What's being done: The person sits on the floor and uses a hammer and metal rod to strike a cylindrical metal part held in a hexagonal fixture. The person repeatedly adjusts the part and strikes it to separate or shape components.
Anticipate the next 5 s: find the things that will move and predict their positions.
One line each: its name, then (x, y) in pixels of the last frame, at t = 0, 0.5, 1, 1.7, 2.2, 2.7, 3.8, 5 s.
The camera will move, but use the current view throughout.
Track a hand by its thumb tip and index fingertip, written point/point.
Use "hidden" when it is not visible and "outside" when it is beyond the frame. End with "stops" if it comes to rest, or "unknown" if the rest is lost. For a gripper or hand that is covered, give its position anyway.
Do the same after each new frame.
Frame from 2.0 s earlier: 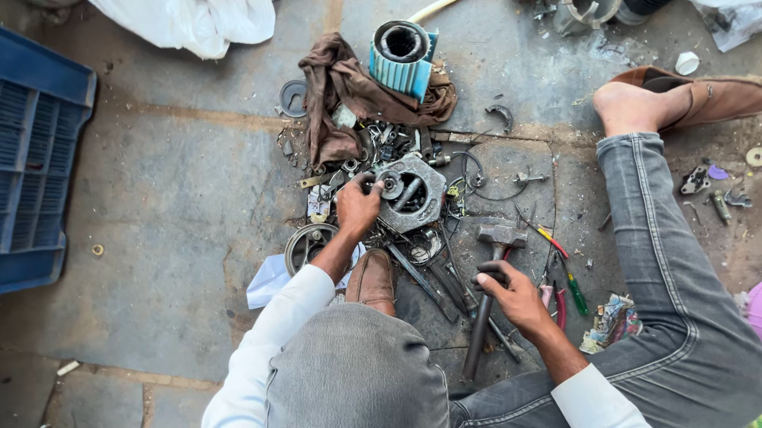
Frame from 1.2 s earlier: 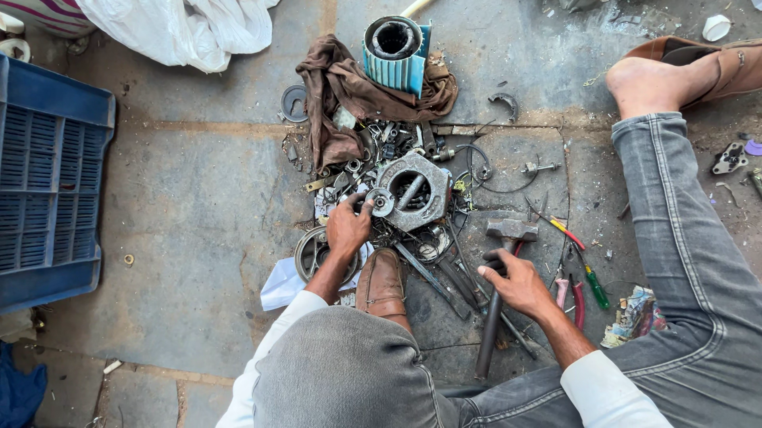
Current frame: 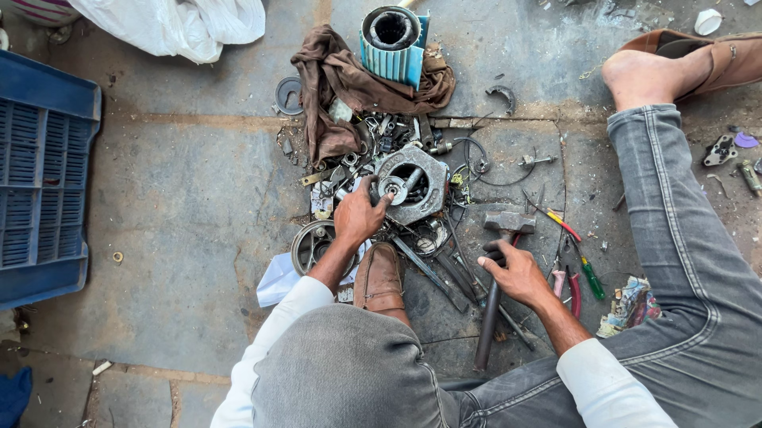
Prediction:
hammer with dark handle: (498, 276) (498, 276) (498, 276) (498, 276) (498, 276) (498, 276) (514, 282) (669, 303)
steel punch rod: (426, 271) (426, 271) (446, 278) (408, 223) (381, 166) (384, 168) (387, 198) (396, 205)
left hand: (392, 194)/(375, 177) (419, 271)/(426, 264) (425, 280)/(435, 269) (404, 223)/(403, 218) (384, 177)/(381, 164) (389, 180)/(386, 170) (403, 195)/(403, 179) (418, 199)/(417, 179)
right hand: (482, 259)/(489, 247) (484, 259)/(492, 249) (455, 291)/(461, 274) (442, 278)/(450, 245) (468, 255)/(481, 226) (469, 253)/(481, 226) (497, 272)/(502, 273) (571, 348)/(585, 301)

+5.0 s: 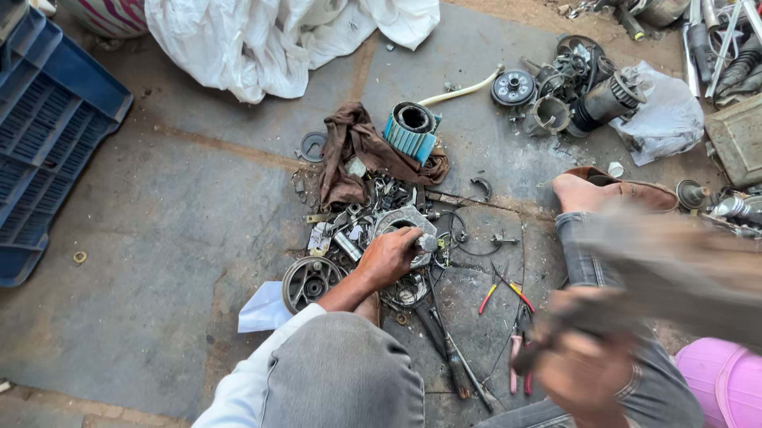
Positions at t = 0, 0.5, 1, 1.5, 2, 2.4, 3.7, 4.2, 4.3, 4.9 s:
hammer with dark handle: (619, 297) (645, 317) (489, 318) (504, 326) (586, 303) (466, 294) (470, 329) (495, 329) (493, 327) (691, 339)
steel punch rod: (418, 243) (415, 240) (406, 240) (391, 229) (407, 231) (409, 240) (412, 265) (384, 220) (384, 220) (403, 231)
left hand: (420, 251)/(420, 234) (405, 251)/(421, 231) (407, 261)/(413, 243) (400, 236)/(400, 228) (407, 240)/(415, 227) (405, 249)/(420, 236) (410, 255)/(417, 241) (398, 225)/(396, 222) (399, 227)/(399, 223) (407, 236)/(406, 226)
right hand: (558, 341)/(566, 308) (652, 335)/(600, 317) (488, 328)/(485, 335) (500, 325)/(495, 343) (585, 338)/(564, 313) (462, 304)/(472, 303) (463, 320)/(478, 310) (493, 327)/(481, 341) (491, 326)/(479, 340) (623, 328)/(595, 296)

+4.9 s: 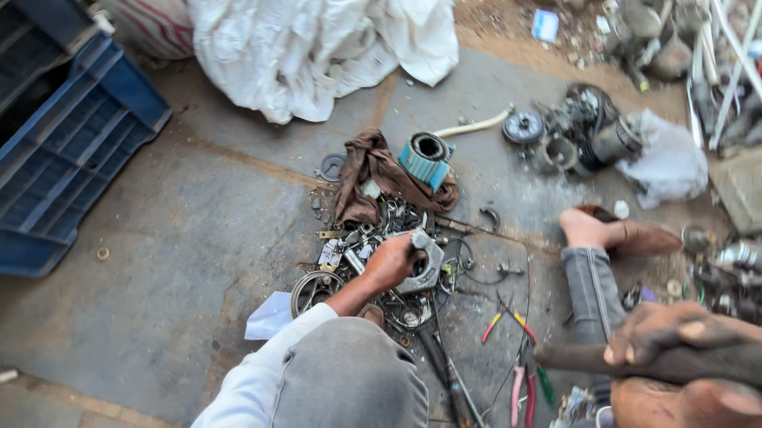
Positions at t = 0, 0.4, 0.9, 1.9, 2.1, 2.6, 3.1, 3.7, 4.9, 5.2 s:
hammer with dark handle: (702, 363) (488, 316) (472, 348) (451, 343) stops
steel punch rod: (418, 246) (396, 252) (359, 299) (372, 305) (383, 319) stops
round silver metal disc part: (409, 251) (409, 251) (409, 251) (417, 249) (442, 260) (476, 283) (595, 147) hidden hidden hidden
left hand: (422, 251)/(422, 241) (403, 255)/(408, 245) (359, 289)/(356, 290) (378, 297)/(362, 311) (390, 292)/(378, 283) (392, 262)/(404, 247) (388, 259)/(400, 250) (405, 252)/(403, 248) (392, 272)/(388, 267) (393, 270)/(396, 270)
right hand: (636, 350)/(609, 318) (482, 335)/(488, 318) (459, 341)/(462, 348) (425, 258)/(423, 242) (436, 259)/(441, 245) (478, 278)/(474, 270) (595, 196)/(592, 197) (477, 333)/(477, 327) (464, 323)/(466, 314) (464, 323)/(465, 314)

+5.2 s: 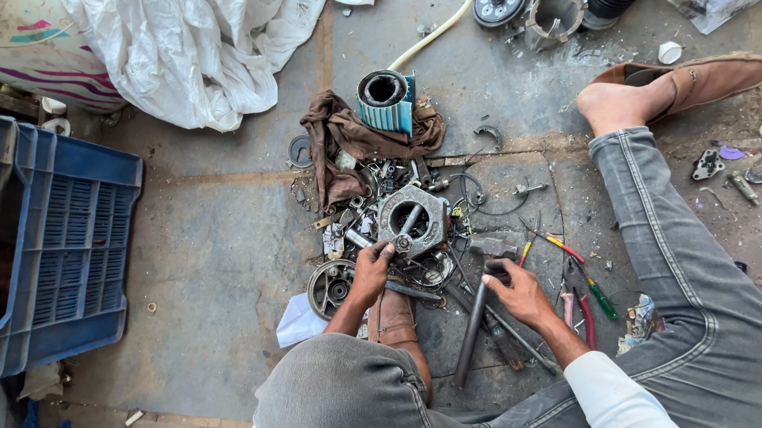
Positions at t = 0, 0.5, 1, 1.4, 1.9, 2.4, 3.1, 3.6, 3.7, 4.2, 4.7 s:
steel punch rod: (405, 290) (405, 290) (405, 290) (405, 290) (405, 290) (405, 290) (405, 290) (408, 288) (413, 287) (398, 266) (376, 239)
left hand: (393, 246)/(399, 242) (389, 252)/(387, 240) (401, 255)/(387, 239) (391, 253)/(391, 232) (375, 250)/(369, 228) (355, 238)/(350, 225) (376, 286)/(375, 276) (398, 293)/(407, 274) (413, 295)/(412, 270) (413, 282)/(414, 274) (390, 247)/(388, 241)
right hand: (486, 278)/(489, 265) (487, 278)/(490, 266) (487, 278)/(490, 266) (488, 279)/(491, 266) (495, 280)/(499, 268) (504, 283)/(510, 275) (494, 281)/(501, 272) stops

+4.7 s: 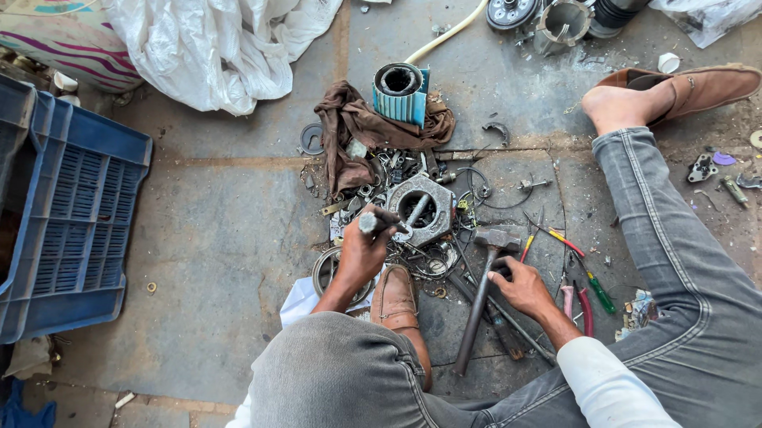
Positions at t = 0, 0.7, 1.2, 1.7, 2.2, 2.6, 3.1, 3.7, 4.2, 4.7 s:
hammer with dark handle: (482, 294) (482, 294) (482, 294) (482, 294) (482, 294) (482, 294) (482, 294) (486, 290) (515, 296) (490, 293)
steel punch rod: (380, 222) (387, 220) (388, 223) (391, 229) (394, 234) (393, 233) (394, 237) (397, 234) (410, 230) (417, 227)
left hand: (394, 229)/(393, 222) (401, 224)/(399, 218) (403, 227)/(398, 222) (401, 234)/(400, 228) (400, 242)/(402, 236) (402, 239)/(401, 234) (405, 242)/(402, 239) (408, 241)/(407, 234) (411, 239)/(408, 231) (414, 240)/(418, 216)
right hand: (491, 274)/(496, 266) (491, 277)/(495, 268) (491, 279)/(496, 271) (492, 278)/(496, 271) (492, 278)/(497, 271) (493, 278)/(496, 271) (494, 277)/(499, 271) (473, 283)/(493, 285) (497, 276)/(501, 278) (481, 302)/(489, 269)

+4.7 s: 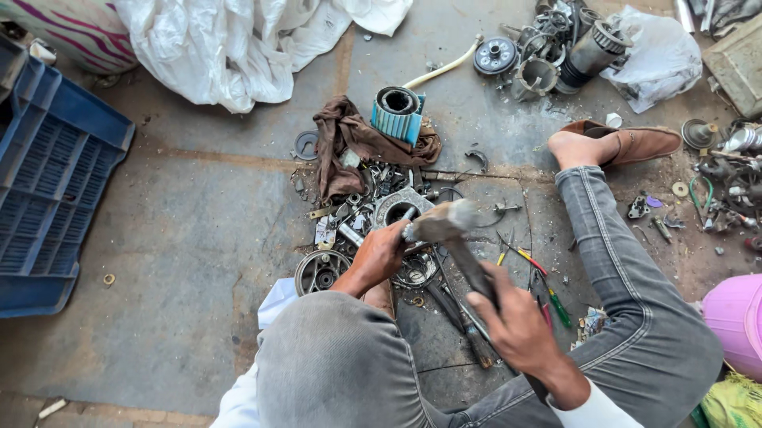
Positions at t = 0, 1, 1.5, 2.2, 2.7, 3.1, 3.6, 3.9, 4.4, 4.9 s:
hammer with dark handle: (482, 285) (510, 273) (501, 276) (655, 266) (505, 259) (448, 267) (513, 242) (479, 265) (454, 251) (497, 290)
steel punch rod: (405, 234) (390, 223) (388, 233) (391, 227) (390, 226) (391, 229) (396, 226) (387, 229) (384, 231) (370, 225)
left hand: (405, 243)/(411, 221) (395, 236)/(396, 221) (397, 239)/(393, 232) (398, 236)/(399, 222) (399, 241)/(400, 224) (400, 234)/(409, 217) (400, 235)/(404, 219) (396, 245)/(399, 231) (396, 244)/(400, 222) (381, 232)/(384, 227)
right hand: (473, 293)/(479, 267) (506, 272)/(509, 279) (496, 283)/(490, 269) (615, 302)/(588, 255) (518, 286)/(521, 274) (453, 277)/(460, 271) (456, 273)/(463, 259) (484, 281)/(483, 286) (449, 275)/(462, 268) (480, 282)/(489, 291)

